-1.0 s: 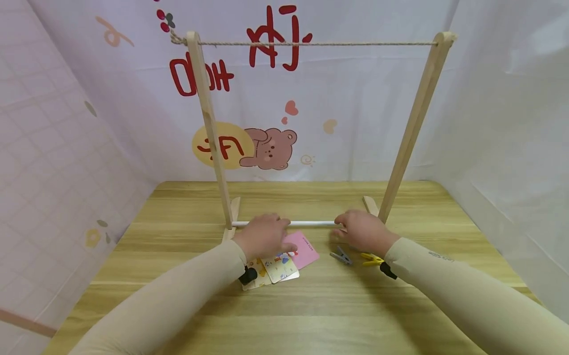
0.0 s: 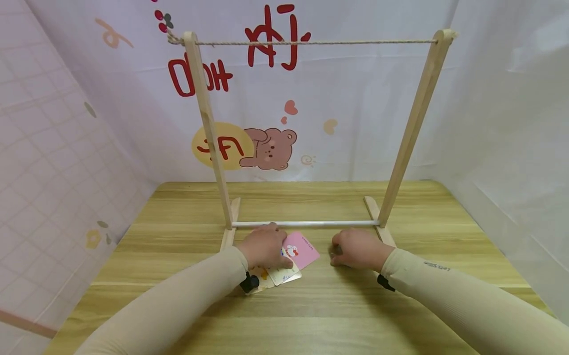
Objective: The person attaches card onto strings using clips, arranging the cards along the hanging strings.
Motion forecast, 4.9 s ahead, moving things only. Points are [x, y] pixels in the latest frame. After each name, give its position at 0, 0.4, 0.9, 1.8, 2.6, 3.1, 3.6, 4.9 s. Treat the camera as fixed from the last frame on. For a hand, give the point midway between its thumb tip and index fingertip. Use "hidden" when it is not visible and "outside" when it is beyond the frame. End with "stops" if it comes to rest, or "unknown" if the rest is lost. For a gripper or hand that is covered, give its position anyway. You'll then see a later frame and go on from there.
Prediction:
pink and yellow rabbit card: [293, 253] [292, 253] [291, 254] [286, 248] [284, 231] [283, 215] [284, 204] [276, 176]
gray clothespin: [336, 251] [336, 250] [336, 249] [339, 230] [340, 212] [339, 203] [337, 196] [324, 169]
left hand: [289, 259] [288, 257] [289, 249] [288, 233] [288, 213] [282, 197] [278, 186] [265, 163]
right hand: [336, 260] [337, 259] [337, 257] [339, 235] [340, 217] [339, 208] [337, 199] [324, 173]

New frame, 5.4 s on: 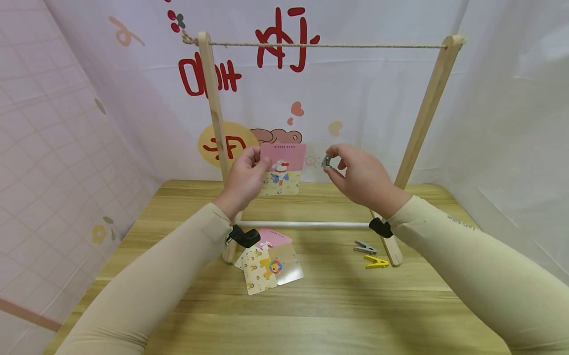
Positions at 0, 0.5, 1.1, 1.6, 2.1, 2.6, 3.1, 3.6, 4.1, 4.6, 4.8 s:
pink and yellow rabbit card: [282, 169] [280, 160] [278, 148] [277, 138] [274, 128] [273, 121] [271, 113] [270, 107] [269, 101] [268, 96] [267, 92]
gray clothespin: [326, 162] [322, 152] [317, 138] [311, 126] [305, 114] [302, 104] [301, 93] [298, 81] [295, 68] [287, 54] [285, 48]
left hand: [269, 155] [267, 146] [265, 133] [263, 123] [259, 113] [257, 105] [254, 97] [252, 91] [252, 84] [250, 77] [249, 73]
right hand: [328, 165] [324, 155] [319, 141] [313, 129] [309, 117] [304, 104] [304, 91] [301, 79] [296, 65] [291, 53] [288, 48]

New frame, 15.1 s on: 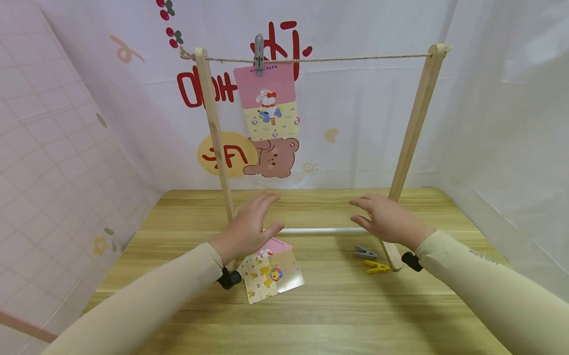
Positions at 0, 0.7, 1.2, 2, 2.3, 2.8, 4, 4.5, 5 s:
left hand: [282, 211] [287, 249] [288, 266] [287, 270] [288, 268] [289, 265] [291, 261] stops
right hand: [352, 213] [359, 245] [361, 259] [357, 258] stops

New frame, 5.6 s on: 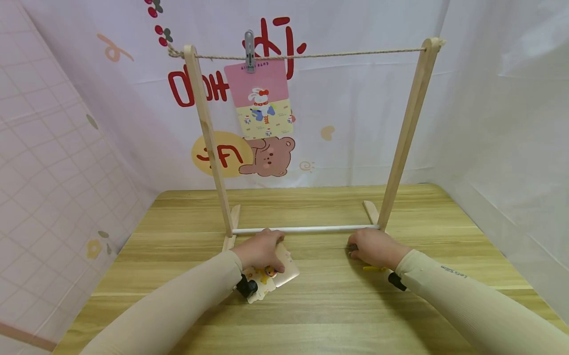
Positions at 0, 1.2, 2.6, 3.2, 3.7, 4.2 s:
tan and yellow lion card: [271, 271] [274, 266] [284, 242] [287, 230] [287, 220] [286, 210]
gray clothespin: [352, 248] [353, 247] [352, 231] [348, 218] [343, 208] [340, 202]
left hand: [286, 255] [291, 239] [289, 219] [286, 211] [285, 205] [286, 199]
right hand: [353, 256] [352, 256] [348, 237] [348, 224] [344, 214] [343, 206]

